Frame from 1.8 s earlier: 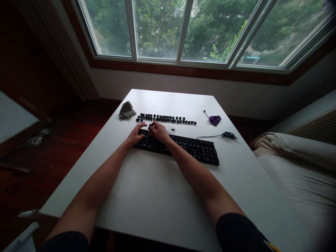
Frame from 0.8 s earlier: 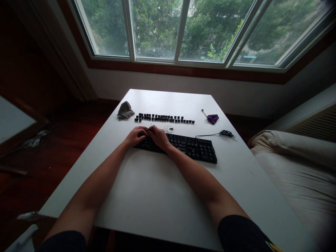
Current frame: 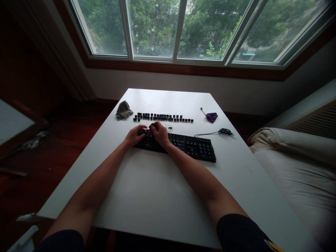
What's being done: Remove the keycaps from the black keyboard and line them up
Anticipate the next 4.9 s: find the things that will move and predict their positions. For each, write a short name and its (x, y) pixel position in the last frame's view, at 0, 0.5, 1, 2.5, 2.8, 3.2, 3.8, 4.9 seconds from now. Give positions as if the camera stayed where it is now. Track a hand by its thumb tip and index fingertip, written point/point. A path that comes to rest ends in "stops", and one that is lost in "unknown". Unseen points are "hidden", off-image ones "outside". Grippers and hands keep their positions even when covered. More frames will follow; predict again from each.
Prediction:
black keycap: (144, 131) (146, 132) (141, 127) (138, 116) stops
left hand: (144, 135)/(147, 128) (145, 136)/(149, 131) (141, 130)/(143, 127) (143, 121)/(144, 119) (143, 121)/(144, 118) (139, 123)/(140, 123) (145, 131)/(147, 130) (148, 137)/(149, 134)

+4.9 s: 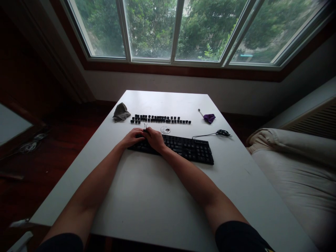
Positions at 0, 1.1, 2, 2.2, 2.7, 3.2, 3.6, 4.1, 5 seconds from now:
wire keycap puller: (145, 130) (149, 128) (153, 124) (153, 124) (155, 124) (155, 124) stops
black keycap: hidden (147, 135) (148, 131) (147, 130) (139, 124) (142, 121) stops
left hand: (145, 139)/(146, 136) (145, 137)/(146, 133) (146, 135)/(150, 132) (146, 135)/(150, 132) (139, 126)/(140, 123) (143, 122)/(144, 120) (143, 124)/(143, 121) (143, 123)/(143, 121) (145, 128)/(147, 128)
right hand: (144, 133)/(145, 134) (148, 129)/(148, 129) (152, 125)/(152, 126) stops

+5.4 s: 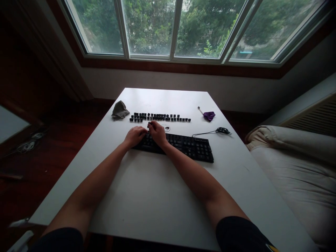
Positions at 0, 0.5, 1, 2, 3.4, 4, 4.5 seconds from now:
wire keycap puller: (149, 124) (149, 125) (145, 130) (149, 128) (152, 124) (153, 123) (155, 122)
left hand: (145, 133)/(147, 133) (145, 133)/(147, 134) (143, 134)/(146, 134) (147, 137)/(149, 135) (148, 133)/(150, 130) (148, 132)/(150, 126) (146, 134)/(149, 126)
right hand: (149, 125)/(149, 127) (148, 126)/(149, 128) (146, 134)/(147, 134) (148, 131)/(148, 131) (152, 125)/(152, 126) (152, 123)/(153, 126) (154, 122)/(155, 126)

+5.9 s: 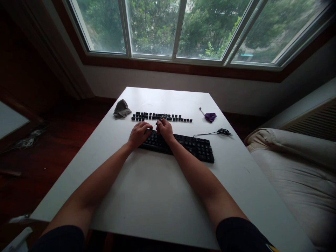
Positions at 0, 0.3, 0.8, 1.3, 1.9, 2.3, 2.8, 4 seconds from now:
wire keycap puller: (159, 121) (159, 120) (160, 120) (160, 120) (160, 120) (160, 120) (157, 121) (150, 125)
black keycap: (150, 128) (145, 122) (148, 118) stops
left hand: (151, 131)/(153, 128) (144, 124)/(145, 122) (148, 120)/(150, 118) (147, 121)/(149, 119) (147, 121)/(149, 119) (147, 120)/(148, 118) (146, 133)/(146, 130) (143, 132)/(143, 129)
right hand: (158, 121)/(159, 125) (158, 120)/(159, 125) (158, 121)/(159, 125) (158, 121)/(159, 125) (158, 121)/(159, 125) (158, 121)/(159, 125) (156, 122)/(157, 126) (151, 128)/(149, 126)

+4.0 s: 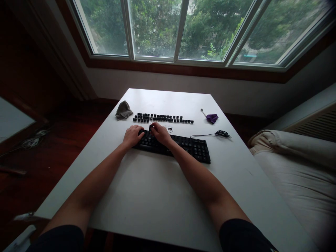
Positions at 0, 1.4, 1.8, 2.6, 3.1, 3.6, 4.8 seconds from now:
wire keycap puller: (151, 127) (153, 126) (153, 125) (156, 123) (157, 123) (158, 122) (162, 121)
left hand: (144, 133)/(144, 131) (150, 134)/(150, 134) (149, 135)/(151, 132) (149, 135)/(153, 132) (150, 135)/(152, 132) (146, 131)/(148, 128) (145, 131)/(148, 128)
right hand: (152, 129)/(150, 128) (154, 128)/(153, 128) (154, 127)/(154, 127) (156, 125)/(156, 127) (156, 125)/(157, 127) (157, 124)/(158, 125) (161, 121)/(160, 122)

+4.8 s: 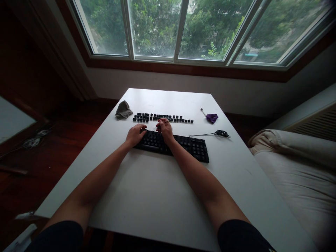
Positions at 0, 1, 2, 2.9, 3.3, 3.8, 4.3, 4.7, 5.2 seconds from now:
wire keycap puller: (161, 121) (162, 121) (162, 121) (154, 125) (149, 128) (151, 128) (160, 121) stops
black keycap: (145, 129) (151, 120) stops
left hand: (145, 131)/(147, 128) (152, 122)/(153, 121) (151, 122)/(152, 119) (147, 131)/(148, 132) (147, 132)/(148, 132) (148, 133)/(149, 133) (150, 136)/(153, 132) (152, 133)/(153, 132) (152, 134)/(154, 128)
right hand: (160, 121)/(159, 122) (160, 122)/(162, 121) (159, 123)/(160, 122) (153, 126)/(152, 126) (149, 132)/(149, 132) (150, 133)/(152, 134) (159, 123)/(159, 126) stops

